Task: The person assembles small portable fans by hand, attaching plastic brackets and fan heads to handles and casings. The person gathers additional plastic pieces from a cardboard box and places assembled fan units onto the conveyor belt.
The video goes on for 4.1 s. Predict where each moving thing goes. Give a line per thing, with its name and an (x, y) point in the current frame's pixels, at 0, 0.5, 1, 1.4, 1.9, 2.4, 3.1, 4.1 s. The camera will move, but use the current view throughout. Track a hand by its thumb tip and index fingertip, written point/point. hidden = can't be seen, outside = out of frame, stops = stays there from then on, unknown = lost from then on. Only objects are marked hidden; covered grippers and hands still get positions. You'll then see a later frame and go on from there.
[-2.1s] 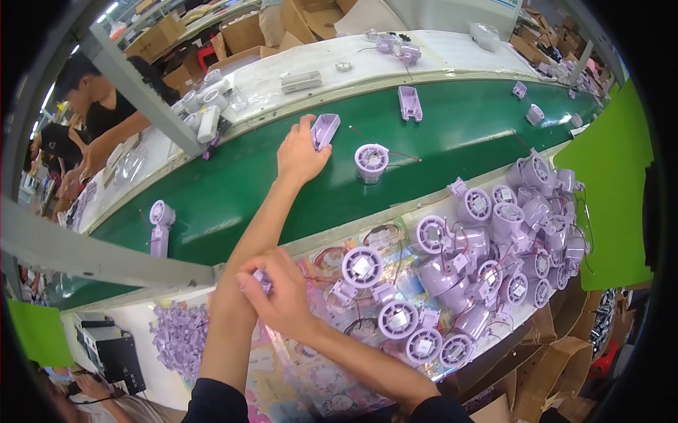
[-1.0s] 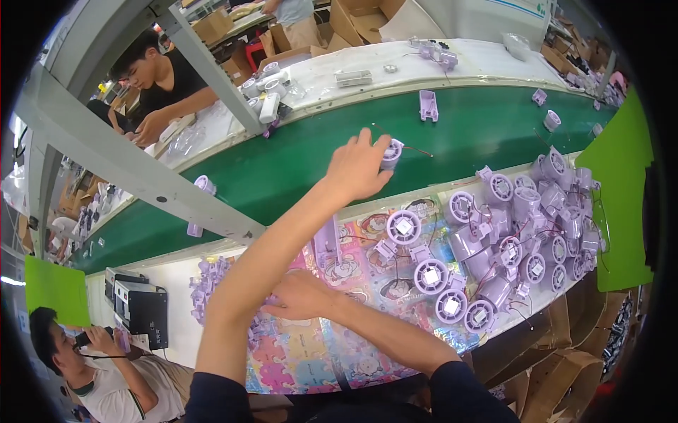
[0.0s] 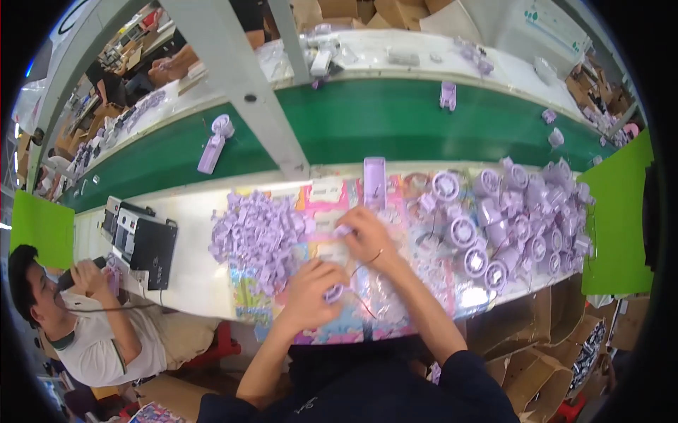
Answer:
purple fan handle casing: (374, 182) (374, 182) (374, 182) (374, 182) (374, 182) (374, 176) (375, 271) (362, 161)
round purple fan head with wire: (333, 292) (333, 287) (336, 286) (338, 296) (347, 296) (395, 303) (423, 300) (386, 128)
small purple plastic bracket: (343, 229) (361, 292) (354, 285) (357, 293) (363, 291) (391, 284) (399, 295) (372, 144)
left hand: (337, 302)/(344, 285) (335, 297)/(344, 273) (337, 294)/(346, 272) (346, 292)/(346, 270) (350, 281)/(353, 278) (359, 206)/(385, 189) (374, 287)/(384, 253) (378, 153)/(363, 151)
right hand: (348, 231)/(339, 222) (368, 290)/(367, 277) (356, 286)/(357, 270) (361, 289)/(362, 275) (357, 292)/(358, 274) (396, 269)/(397, 259) (408, 302)/(415, 278) (324, 283)/(318, 260)

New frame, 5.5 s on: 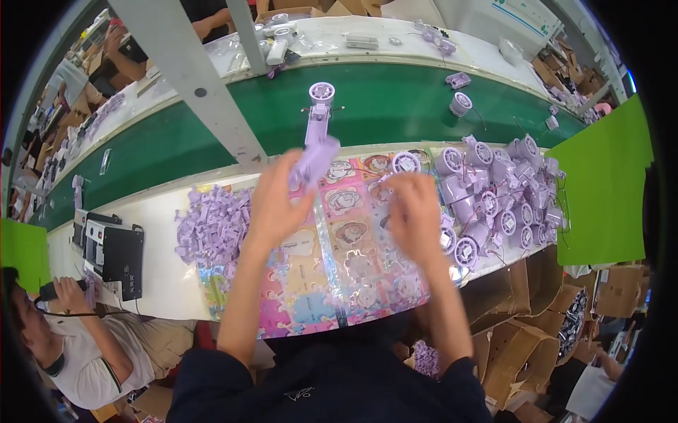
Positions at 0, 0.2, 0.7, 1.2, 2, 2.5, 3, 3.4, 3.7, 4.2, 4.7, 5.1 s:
purple fan handle casing: (315, 164) (313, 239) (323, 256) (323, 283) (322, 247) (316, 125) (298, 118) stops
round purple fan head with bracket: (406, 164) (403, 165) (419, 126) (373, 273) (367, 242) (333, 98) (252, 99) stops
round purple fan head with wire: (460, 104) (460, 104) (460, 104) (460, 104) (460, 104) (460, 104) (460, 104) (460, 104) (460, 104) (460, 104) (460, 104) (378, 82)
small purple plastic bracket: hidden hidden hidden hidden hidden (312, 285) (359, 202) (343, 149) (339, 161) (337, 162) (357, 145) (364, 149)
left hand: (308, 190)/(295, 152) (309, 253)/(302, 216) (313, 256)/(339, 238) (333, 285)/(339, 250) (341, 241)/(338, 220) (320, 115)/(308, 114) (325, 147)/(317, 139) (333, 172)/(333, 184) (340, 185)/(333, 194) (342, 192)/(333, 199) (330, 167)/(323, 163) (360, 112)/(359, 90)
right hand: (392, 207)/(381, 185) (424, 175)/(399, 149) (416, 152)/(421, 108) (382, 282)/(372, 247) (371, 249)/(394, 212) (304, 293)/(308, 273) (353, 202)/(358, 197) (335, 150)/(339, 149) (325, 167)/(336, 160) (329, 169)/(334, 154) (368, 141)/(356, 139) (382, 140)/(370, 138)

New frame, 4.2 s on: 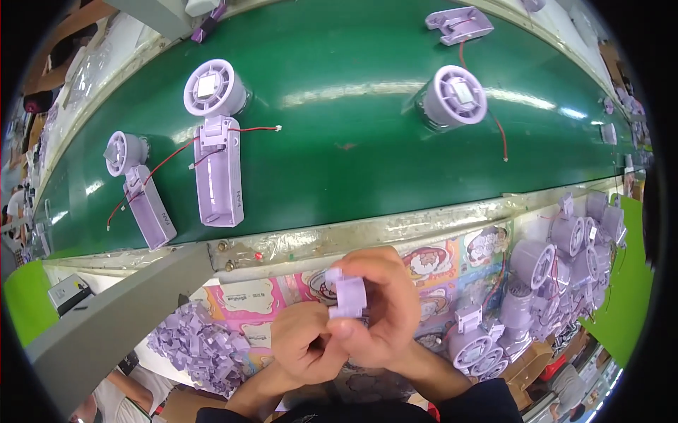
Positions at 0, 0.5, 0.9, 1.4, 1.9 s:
round purple fan head with wire: (453, 97) (453, 97) (409, 92) (297, 312) (304, 270)
small purple plastic bracket: (346, 295) (396, 240) (408, 230) hidden hidden
left hand: (353, 326)/(336, 334) (335, 272)/(321, 267) (405, 114)/(408, 66) (312, 281)/(300, 250) (310, 201)/(284, 160)
right hand: (328, 323)/(344, 261) (423, 241)/(395, 219) (447, 217)/(424, 204) (329, 250)/(325, 225) (337, 219)/(321, 210)

